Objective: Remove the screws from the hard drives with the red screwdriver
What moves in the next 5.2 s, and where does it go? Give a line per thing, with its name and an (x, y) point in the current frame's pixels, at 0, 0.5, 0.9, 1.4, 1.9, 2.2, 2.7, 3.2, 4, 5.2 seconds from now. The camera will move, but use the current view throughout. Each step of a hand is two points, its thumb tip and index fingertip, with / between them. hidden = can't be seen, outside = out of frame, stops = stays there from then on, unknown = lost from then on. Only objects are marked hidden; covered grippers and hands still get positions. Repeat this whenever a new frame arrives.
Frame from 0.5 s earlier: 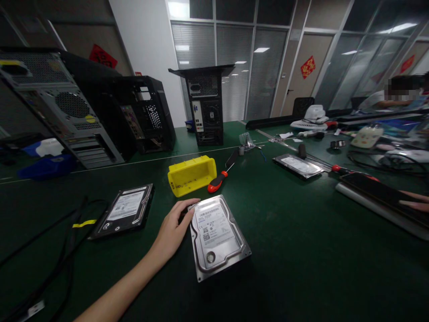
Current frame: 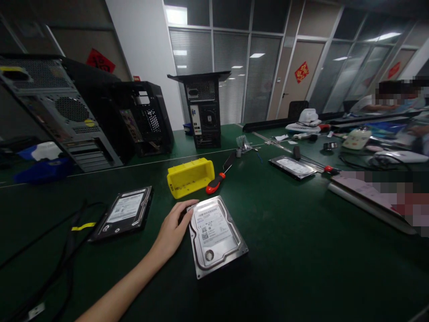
yellow plastic parts bin: (191, 177) (191, 177) (191, 177) (191, 177) (190, 179) (190, 186) stops
red and black screwdriver: (217, 182) (217, 182) (217, 182) (215, 183) (228, 188) (254, 198) (248, 203) stops
left hand: (193, 208)/(198, 202) (193, 207)/(198, 202) (192, 207)/(197, 201) (172, 194)/(155, 183) (173, 184)/(168, 164) (169, 194)/(167, 173) (174, 203)/(170, 183) (182, 211)/(185, 207) stops

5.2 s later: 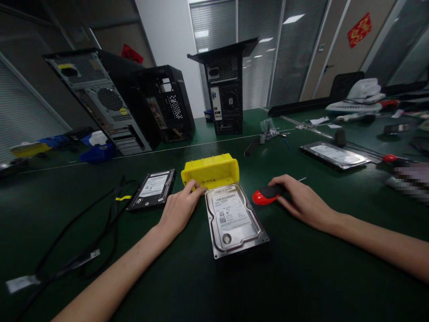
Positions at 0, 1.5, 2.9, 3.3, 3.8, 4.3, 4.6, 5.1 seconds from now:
silver hard drive with white label: (232, 217) (232, 217) (232, 217) (243, 229) (245, 232) stops
red and black screwdriver: (269, 193) (268, 194) (266, 196) (267, 195) (276, 199) (278, 205) stops
left hand: (199, 194)/(204, 189) (205, 190)/(207, 190) (205, 188)/(208, 187) (212, 197)/(218, 199) (214, 192)/(216, 190) (218, 191)/(219, 191) (215, 191)/(217, 191) (206, 201)/(201, 196)
right hand: (278, 196)/(271, 186) (277, 196)/(269, 187) (277, 196)/(269, 189) (276, 197)/(268, 189) (278, 198)/(267, 188) (280, 202)/(266, 193) (280, 201)/(264, 194) (283, 202)/(266, 198)

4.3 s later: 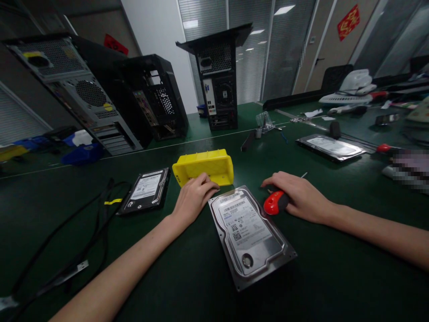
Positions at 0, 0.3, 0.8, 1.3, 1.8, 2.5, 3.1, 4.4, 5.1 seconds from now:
left hand: (216, 189)/(217, 189) (213, 189)/(215, 189) (204, 200)/(198, 196) (200, 198)/(204, 195) (212, 200)/(211, 198) (203, 198)/(206, 194) (200, 204)/(206, 202) stops
right hand: (281, 197)/(266, 188) (281, 196)/(264, 189) (283, 197)/(267, 194) stops

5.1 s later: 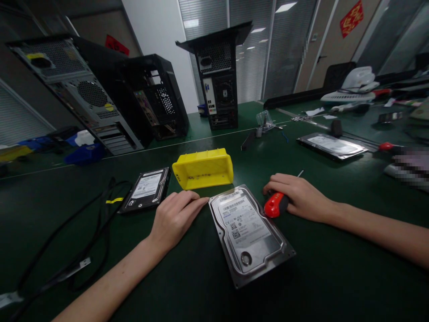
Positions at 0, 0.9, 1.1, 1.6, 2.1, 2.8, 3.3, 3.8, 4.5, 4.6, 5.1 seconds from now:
red and black screwdriver: (278, 203) (278, 203) (278, 203) (298, 171) (207, 121) (205, 131) (202, 132) stops
right hand: (281, 196)/(267, 196) (280, 196)/(267, 196) (280, 196)/(267, 196) (279, 173)/(274, 165) (186, 112)/(201, 118) (192, 130)/(196, 127) (186, 133)/(192, 129) (186, 134)/(189, 126) (184, 138)/(186, 127) stops

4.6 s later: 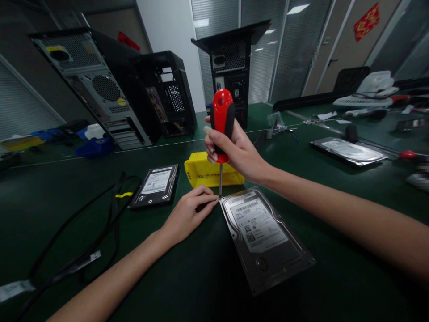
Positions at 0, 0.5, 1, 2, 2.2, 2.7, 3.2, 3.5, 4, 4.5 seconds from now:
red and black screwdriver: (223, 130) (223, 129) (223, 130) (222, 129) (222, 129) (222, 129) (217, 130) (212, 132) stops
right hand: (209, 134)/(208, 124) (209, 135)/(209, 124) (209, 135)/(209, 124) (209, 135)/(209, 124) (209, 135)/(209, 122) (206, 135)/(209, 123) (208, 133)/(205, 130) (201, 146)/(202, 126) stops

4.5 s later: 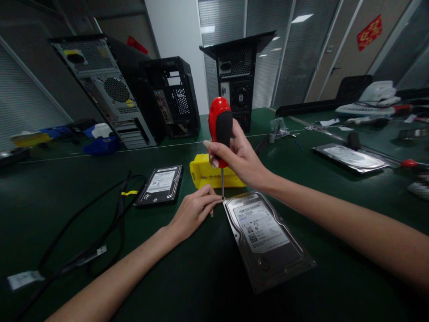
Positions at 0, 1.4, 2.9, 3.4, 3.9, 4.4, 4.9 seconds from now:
right hand: (208, 147)/(211, 127) (212, 143)/(215, 125) (218, 130)/(209, 126) (211, 144)/(212, 111) (203, 118)/(201, 108) (212, 107)/(181, 107) (207, 104)/(188, 114)

